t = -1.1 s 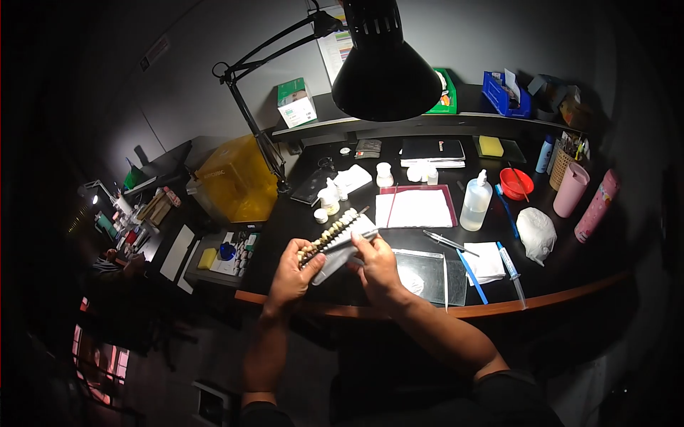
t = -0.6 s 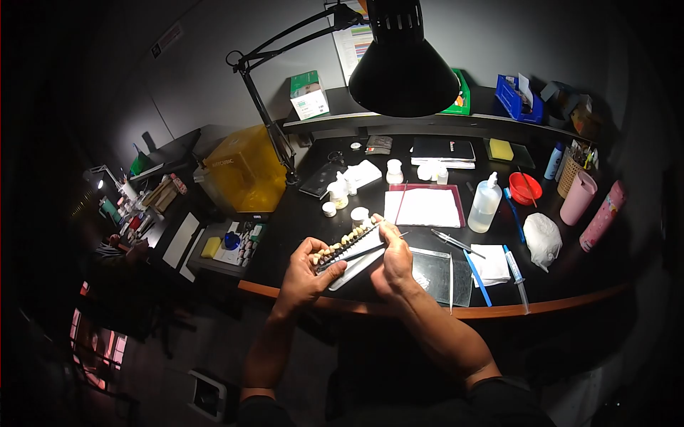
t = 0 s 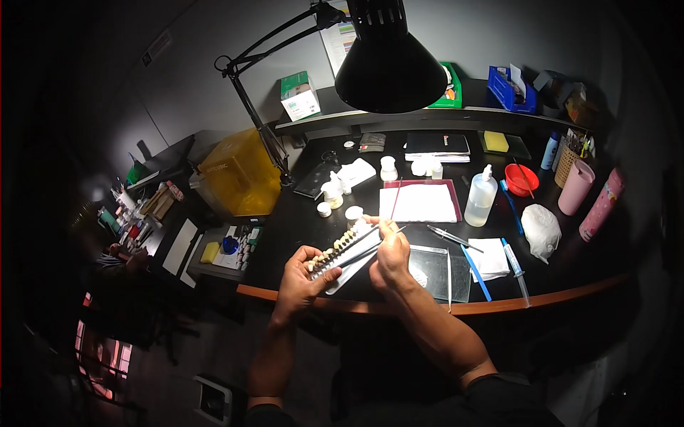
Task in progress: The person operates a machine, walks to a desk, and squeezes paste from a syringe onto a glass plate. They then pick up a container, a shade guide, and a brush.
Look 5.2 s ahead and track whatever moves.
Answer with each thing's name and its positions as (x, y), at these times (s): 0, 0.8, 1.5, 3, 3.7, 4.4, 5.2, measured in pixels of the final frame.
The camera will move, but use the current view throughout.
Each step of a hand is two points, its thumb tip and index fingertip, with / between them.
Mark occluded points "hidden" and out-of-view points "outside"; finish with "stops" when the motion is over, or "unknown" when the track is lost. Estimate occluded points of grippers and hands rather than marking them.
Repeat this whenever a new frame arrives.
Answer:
dental shade guide: (344, 253) (192, 243) (154, 263) hidden hidden hidden hidden
thin dark-handled brush: (366, 252) (437, 257) (423, 264) (433, 253) (314, 223) (311, 228) (309, 230)
left hand: (340, 269)/(325, 256) (189, 252)/(188, 256) (152, 266)/(148, 265) (419, 282)/(411, 295) (313, 245)/(321, 256) (310, 251)/(318, 260) (309, 251)/(317, 260)
right hand: (383, 221)/(369, 217) (451, 197)/(441, 200) (448, 196)/(435, 201) (439, 216)/(431, 231) (473, 273)/(475, 264) (457, 284)/(458, 284) (452, 287)/(453, 289)

